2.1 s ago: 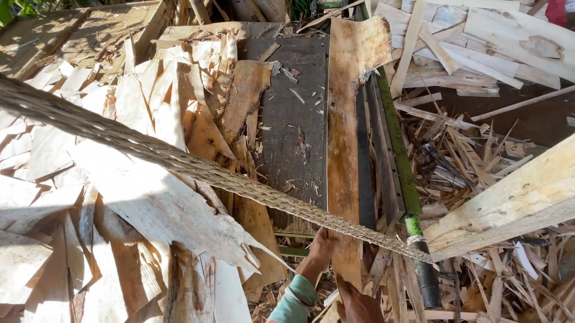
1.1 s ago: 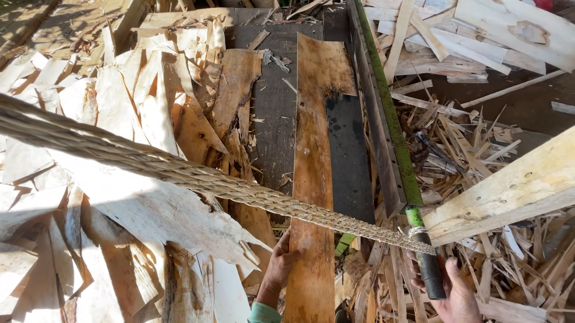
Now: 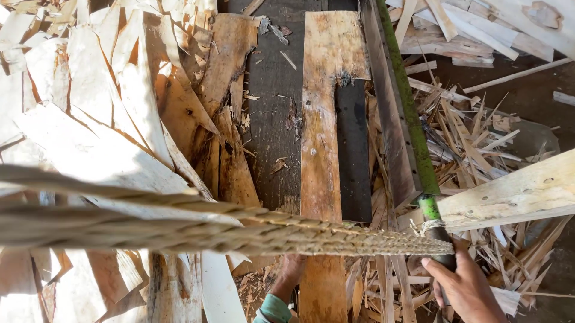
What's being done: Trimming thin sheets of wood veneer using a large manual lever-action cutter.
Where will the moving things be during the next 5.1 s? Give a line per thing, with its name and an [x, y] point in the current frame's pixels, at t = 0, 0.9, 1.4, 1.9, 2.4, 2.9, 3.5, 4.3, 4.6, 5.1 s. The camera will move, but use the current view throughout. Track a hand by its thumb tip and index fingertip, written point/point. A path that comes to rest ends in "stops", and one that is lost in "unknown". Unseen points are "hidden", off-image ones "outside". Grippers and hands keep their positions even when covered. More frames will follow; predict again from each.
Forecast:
green cutter lever with blade: [407, 121] [397, 125] [391, 130] stops
long brown veneer sheet: [321, 161] [320, 169] [211, 188] outside outside stops
wide ragged pale veneer sheet: [112, 170] [112, 170] [112, 170] [112, 170] [112, 170] [112, 170] [115, 186] [109, 179] [190, 133] [330, 120]
left hand: [309, 245]/[310, 239] [308, 244]/[298, 217] [258, 265]/[235, 238] [49, 298]/[2, 292] [27, 295]/[17, 299] [175, 277]/[163, 268] [168, 244]/[154, 238] [174, 242]/[169, 225] [232, 223]/[226, 199] [307, 243]/[305, 209]
right hand: [422, 265]/[432, 238] [420, 251]/[414, 239] unknown

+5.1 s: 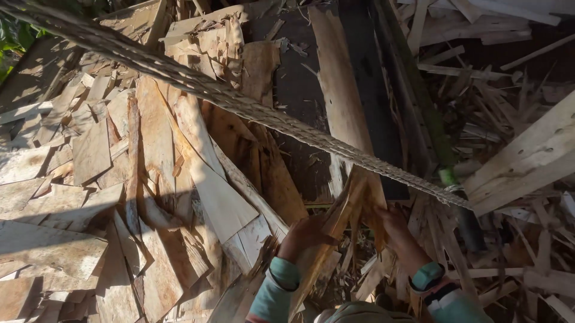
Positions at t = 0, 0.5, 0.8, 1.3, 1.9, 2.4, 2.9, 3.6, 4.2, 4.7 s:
green cutter lever with blade: [424, 117] [424, 117] [424, 117] [424, 117] [424, 117] [424, 117] [424, 117] [424, 117] [414, 107] [418, 99]
wide ragged pale veneer sheet: [346, 112] [349, 123] [347, 122] [361, 132] [327, 149] [326, 181] [348, 125] [357, 118] [366, 111] [370, 105]
left hand: [336, 237]/[331, 203] [334, 206]/[327, 198] [334, 190]/[330, 188] [349, 196]/[340, 181] [295, 205]/[306, 204] [309, 170]/[317, 164] [313, 180]/[324, 180] [359, 183]/[347, 169] [359, 177]/[349, 161] [361, 171]/[351, 157]
right hand: [376, 203]/[377, 195] [331, 258]/[345, 218] [314, 266]/[336, 220] [349, 257]/[357, 226] [342, 254]/[330, 235] [346, 235]/[328, 220] [414, 263]/[402, 247] [448, 278]/[437, 270] [479, 226]/[453, 220] [444, 230]/[463, 205]

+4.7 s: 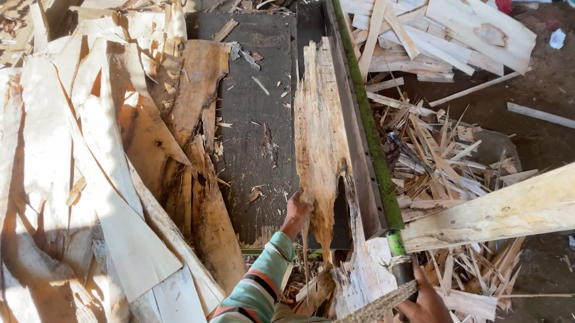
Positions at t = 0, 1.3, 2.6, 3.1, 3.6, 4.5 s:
green cutter lever with blade: [368, 144] [360, 147] [365, 144] [355, 141] [354, 142] [348, 148]
wide ragged pale veneer sheet: [321, 139] [292, 145] [316, 152] [317, 152] [319, 149] [310, 147]
left hand: [310, 208]/[300, 190] [305, 207]/[283, 187] [307, 180]/[289, 161] [310, 180]/[292, 162] [312, 177]/[295, 159] [307, 175]/[290, 158]
right hand: [392, 290]/[408, 258] [375, 282]/[386, 263] [375, 280]/[388, 268] [369, 281]/[385, 265] [366, 283]/[383, 267] [361, 285]/[372, 273]

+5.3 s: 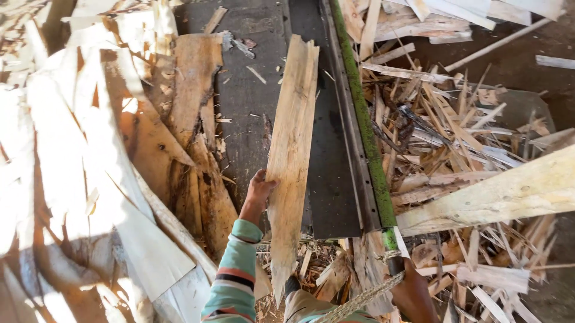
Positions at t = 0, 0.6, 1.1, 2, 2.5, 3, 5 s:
green cutter lever with blade: [367, 144] [374, 150] [383, 146] [367, 146] [361, 140] [367, 144] hidden
wide ragged pale veneer sheet: [290, 157] [224, 173] [248, 180] [277, 134] [249, 186] [239, 191] [169, 302]
left hand: [278, 180]/[274, 171] [252, 169]/[256, 169] [304, 182]/[304, 183] [284, 203]/[287, 198] [199, 216]/[193, 205] [237, 199]/[241, 197] [149, 314]/[157, 300]
right hand: [385, 275]/[395, 264] [394, 284]/[407, 268] [408, 283]/[418, 261] [394, 283]/[396, 266] [394, 281]/[399, 264] [398, 279]/[404, 262] unknown

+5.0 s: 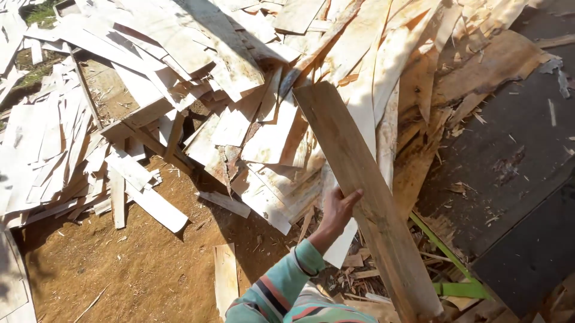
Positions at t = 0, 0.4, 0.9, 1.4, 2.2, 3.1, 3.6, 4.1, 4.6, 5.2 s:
wide ragged pale veneer sheet: [364, 193] [225, 1] hidden hidden hidden hidden hidden hidden hidden hidden
tapered pointed veneer piece: [362, 103] [362, 103] [362, 103] [369, 126] [489, 229] [573, 267] outside outside [528, 222] [503, 248]
left hand: [357, 185]/[355, 183] [280, 170]/[281, 166] [338, 234]/[338, 230] [331, 232]/[334, 228] [429, 250]/[433, 244] [514, 282]/[510, 269] [527, 273]/[524, 265] [529, 269]/[526, 259] [457, 217]/[460, 211] [469, 204]/[477, 209]

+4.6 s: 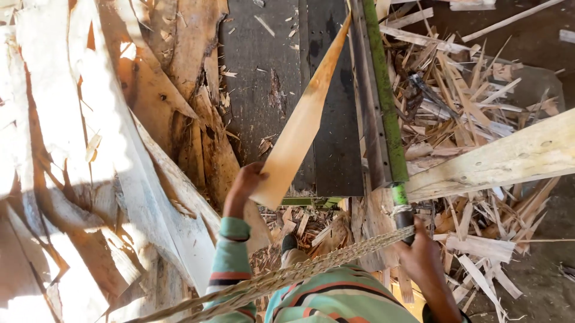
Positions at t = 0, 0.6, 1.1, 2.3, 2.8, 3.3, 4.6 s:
green cutter lever with blade: [384, 103] [380, 113] [389, 121] hidden [388, 130] hidden [391, 121]
tapered pointed veneer piece: [301, 130] [311, 157] [322, 150] hidden hidden hidden hidden
long whitish veneer strip: [148, 193] [148, 193] [148, 193] [148, 193] [148, 193] [139, 182] [201, 151]
left hand: [266, 173]/[266, 164] [268, 152]/[276, 147] [276, 135]/[289, 133] [49, 201]/[12, 212] [221, 281]/[188, 270] [243, 290]/[238, 272] [222, 211]/[213, 188]

